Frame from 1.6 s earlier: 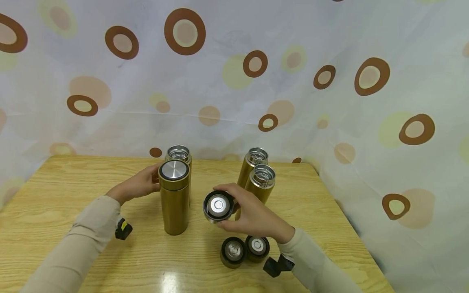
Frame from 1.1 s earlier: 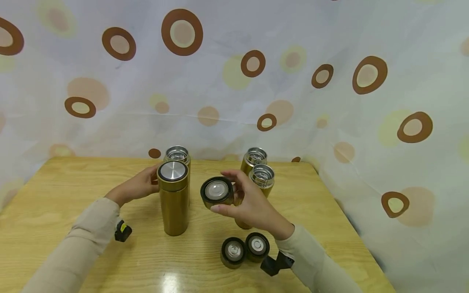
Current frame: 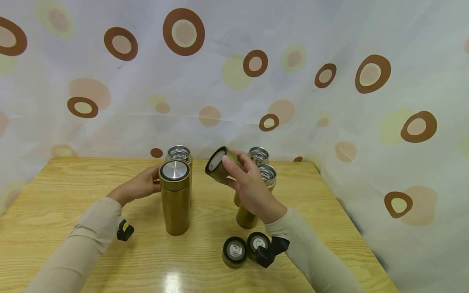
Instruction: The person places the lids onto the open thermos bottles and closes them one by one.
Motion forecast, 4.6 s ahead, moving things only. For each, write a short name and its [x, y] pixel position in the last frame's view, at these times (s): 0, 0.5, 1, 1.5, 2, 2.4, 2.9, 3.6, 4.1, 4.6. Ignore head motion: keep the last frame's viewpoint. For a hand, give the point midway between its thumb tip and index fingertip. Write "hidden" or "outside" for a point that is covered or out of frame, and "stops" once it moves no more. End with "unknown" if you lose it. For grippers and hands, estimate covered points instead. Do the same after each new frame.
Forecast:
gold thermos lid with steel top: [221, 164] [207, 142] [195, 138] [180, 145] [176, 148] [176, 152] stops
right hand: [228, 156] [212, 135] [195, 136] [181, 144] [177, 147] [178, 150] [180, 152] [179, 154] [180, 149] [183, 149]

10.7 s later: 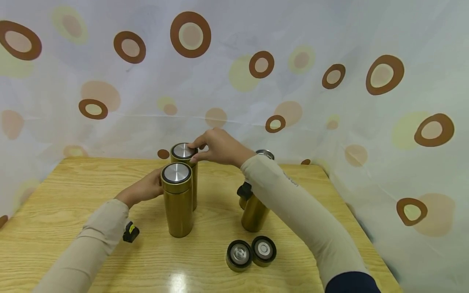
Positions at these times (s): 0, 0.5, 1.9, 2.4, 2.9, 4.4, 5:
right hand: [197, 155] [195, 151] [194, 154] [199, 147] [192, 152] [187, 152] [187, 150]

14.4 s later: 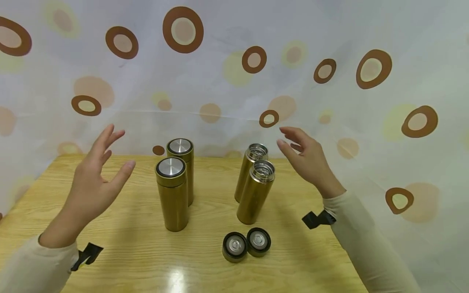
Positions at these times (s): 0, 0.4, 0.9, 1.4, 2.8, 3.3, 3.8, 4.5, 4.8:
gold thermos lid with steel top: [258, 242] [258, 242] [258, 242] [258, 242] [258, 242] [259, 242] [271, 231] [297, 188] [299, 170]
left hand: [136, 144] [206, 164] [254, 174] [263, 179] stops
right hand: [281, 137] [306, 180] [293, 209] [283, 216] [264, 236] [261, 240] [272, 226] [300, 180] [301, 164]

